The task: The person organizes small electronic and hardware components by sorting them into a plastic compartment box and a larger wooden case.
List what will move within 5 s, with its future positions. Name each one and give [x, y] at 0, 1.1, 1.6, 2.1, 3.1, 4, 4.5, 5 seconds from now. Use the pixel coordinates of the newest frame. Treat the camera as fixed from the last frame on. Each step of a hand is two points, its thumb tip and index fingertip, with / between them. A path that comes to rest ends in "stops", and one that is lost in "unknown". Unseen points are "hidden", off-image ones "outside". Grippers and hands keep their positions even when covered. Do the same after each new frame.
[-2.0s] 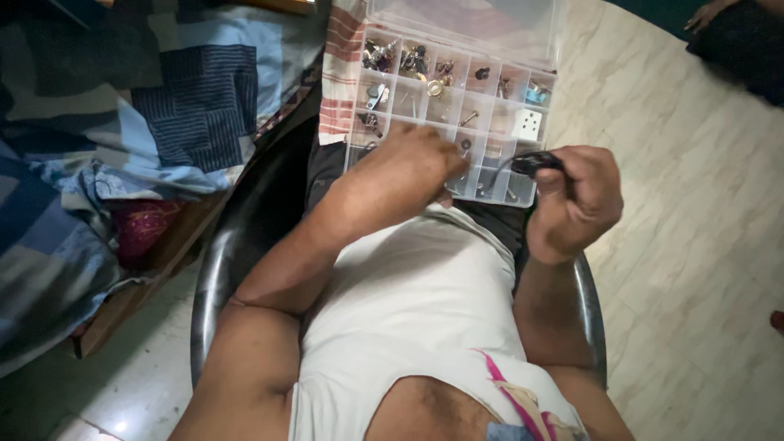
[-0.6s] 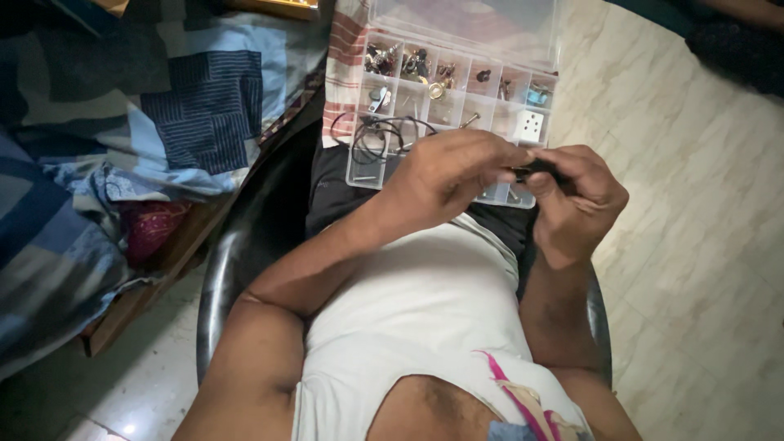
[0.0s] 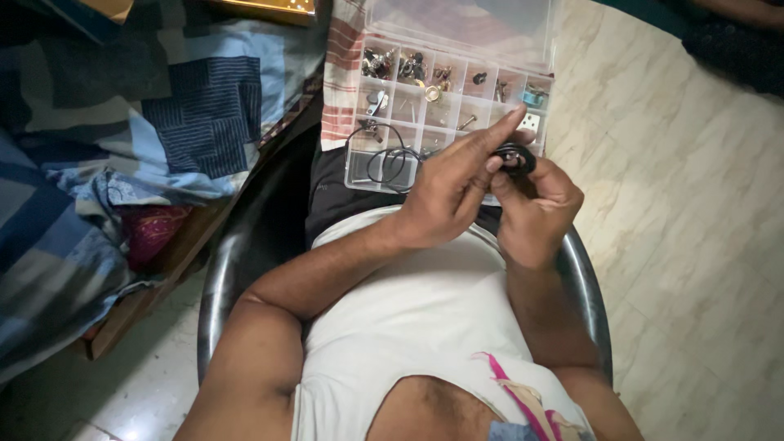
black earphone cable: [514, 159] [535, 180] [532, 185] [517, 166] [517, 163] [528, 158] [611, 144] [644, 129]
left hand: [499, 159]/[512, 114] [502, 190]/[525, 154] [519, 191]/[521, 154] [501, 175]/[499, 153] [503, 176]/[510, 159] [488, 159]/[502, 139] [461, 158]/[463, 129] [299, 21]/[309, 21]
right hand: [496, 164]/[505, 153] [507, 181]/[533, 160] [543, 198]/[558, 177] [505, 190]/[537, 151] [522, 171]/[531, 159] [534, 159]/[548, 159] [626, 139]/[635, 141] [668, 120]/[670, 127]

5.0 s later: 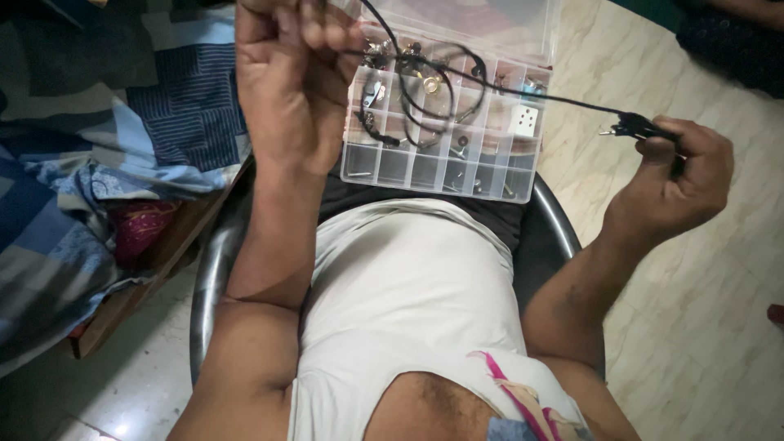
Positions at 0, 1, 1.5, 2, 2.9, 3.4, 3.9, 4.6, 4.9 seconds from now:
black earphone cable: [639, 126] [697, 137] [627, 118] [666, 152] [541, 170] [504, 155] [526, 175] [495, 164] [513, 171]
left hand: [293, 17]/[303, 16] [360, 31]/[369, 30] outside outside [529, 198]/[544, 144] [496, 173]/[505, 131] [504, 191]/[534, 123] [498, 183]/[489, 151] [502, 175]/[490, 150]
right hand: [661, 118]/[663, 125] [726, 143]/[723, 134] unknown

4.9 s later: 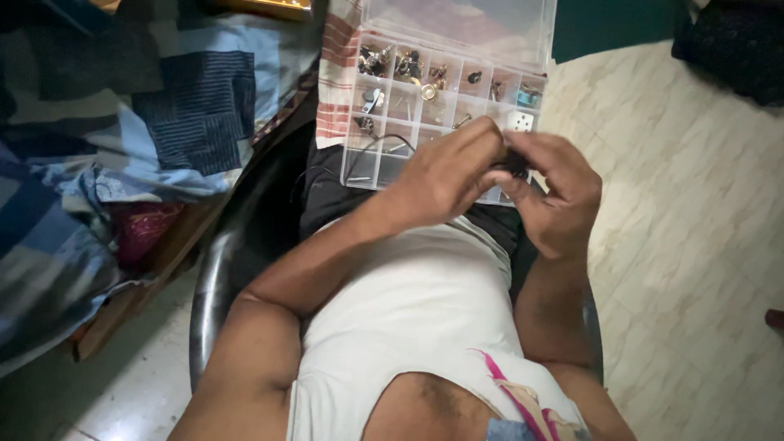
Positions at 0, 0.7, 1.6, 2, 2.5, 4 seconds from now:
black earphone cable: [512, 164] [501, 150] [505, 146] [491, 142] [506, 152] [503, 131]
left hand: [501, 169]/[489, 144] [503, 191]/[503, 131] [511, 188]/[504, 128] [483, 148]/[484, 127] [495, 173]/[510, 133] [496, 134]/[495, 121]
right hand: [496, 174]/[520, 132] [497, 166]/[491, 156] [518, 164]/[518, 146] [502, 160]/[524, 130] [519, 154]/[530, 141] [494, 138]/[508, 122]

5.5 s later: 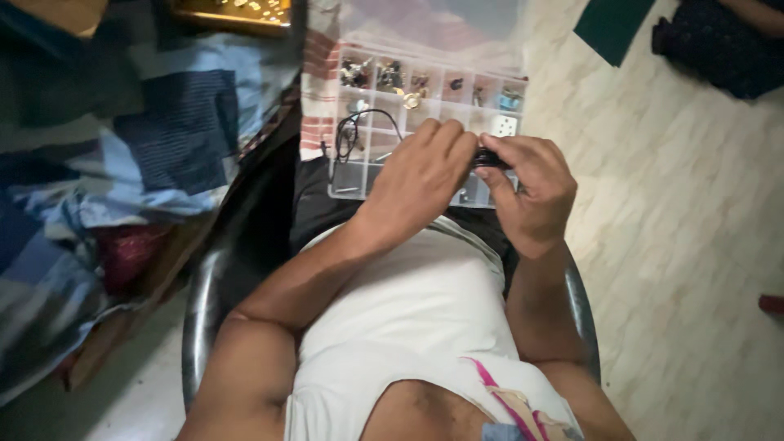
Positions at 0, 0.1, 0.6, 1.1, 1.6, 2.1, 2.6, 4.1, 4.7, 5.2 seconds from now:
black earphone cable: [489, 158] [492, 160] [494, 163] [485, 168] [490, 172] [515, 163] [491, 158] [512, 162] [500, 152] [504, 155]
left hand: [466, 168]/[466, 151] [467, 168]/[468, 150] [492, 183]/[483, 149] [471, 180]/[462, 157] [487, 193]/[470, 161] [507, 212]/[497, 145] [489, 178]/[482, 141] [495, 181]/[494, 139] [486, 173]/[490, 134] [487, 173]/[490, 136]
right hand: [476, 168]/[490, 137] [481, 168]/[494, 143] [513, 169]/[509, 148] [480, 174]/[491, 152] [500, 174]/[512, 161] [541, 158]/[547, 146] [508, 169]/[522, 161] [519, 162]/[529, 142] [503, 153]/[519, 124] [511, 160]/[519, 138]

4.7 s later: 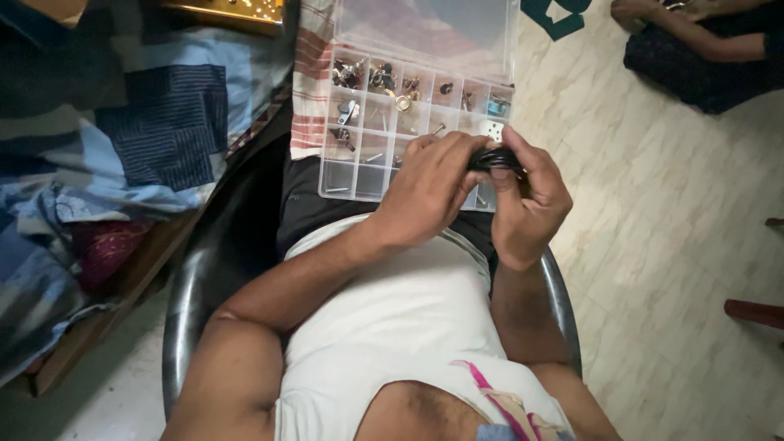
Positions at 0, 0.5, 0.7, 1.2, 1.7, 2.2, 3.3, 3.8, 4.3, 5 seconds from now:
black earphone cable: [494, 159] [497, 162] [489, 156] [495, 156] [487, 152] [479, 171] [539, 153] [526, 164] [548, 162] [552, 154]
left hand: [480, 179]/[484, 141] [481, 179]/[485, 143] [471, 165]/[483, 134] [484, 170]/[483, 136] [487, 178]/[481, 135] [464, 194]/[466, 158] [432, 145]/[440, 117] [473, 185]/[476, 131] [454, 146]/[461, 135] [408, 128]/[435, 104]
right hand: [496, 160]/[512, 133] [503, 167]/[511, 147] [487, 162]/[500, 140] [501, 156]/[507, 145] [497, 150]/[498, 146] [482, 176]/[488, 149] [554, 139]/[560, 125] [538, 151]/[545, 136] [563, 144]/[573, 135] [563, 136]/[575, 127]

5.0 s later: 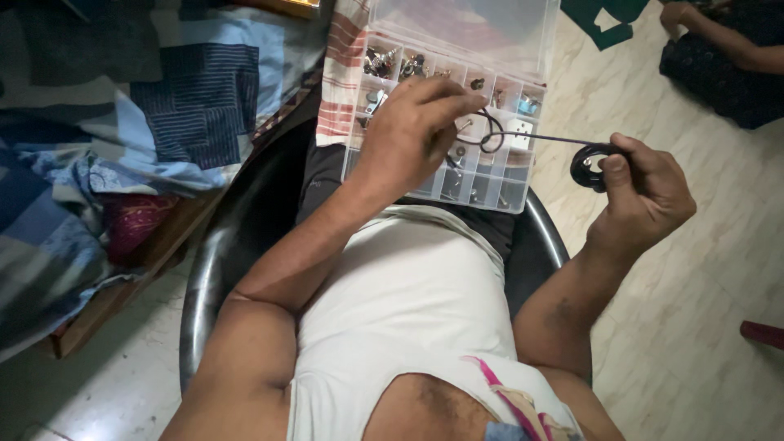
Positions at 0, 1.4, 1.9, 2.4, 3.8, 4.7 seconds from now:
black earphone cable: [594, 165] [607, 169] [613, 164] [633, 162] [507, 180] [528, 185]
left hand: [446, 124]/[479, 101] [447, 100]/[454, 94] [421, 79]/[430, 61] [412, 73]/[425, 38] [492, 179]/[501, 128] [530, 195]/[542, 149]
right hand: [606, 148]/[621, 139] [618, 155]/[630, 147] [627, 158]/[637, 143] [648, 160]/[660, 140] [508, 180]/[524, 161] [529, 207]/[539, 188]

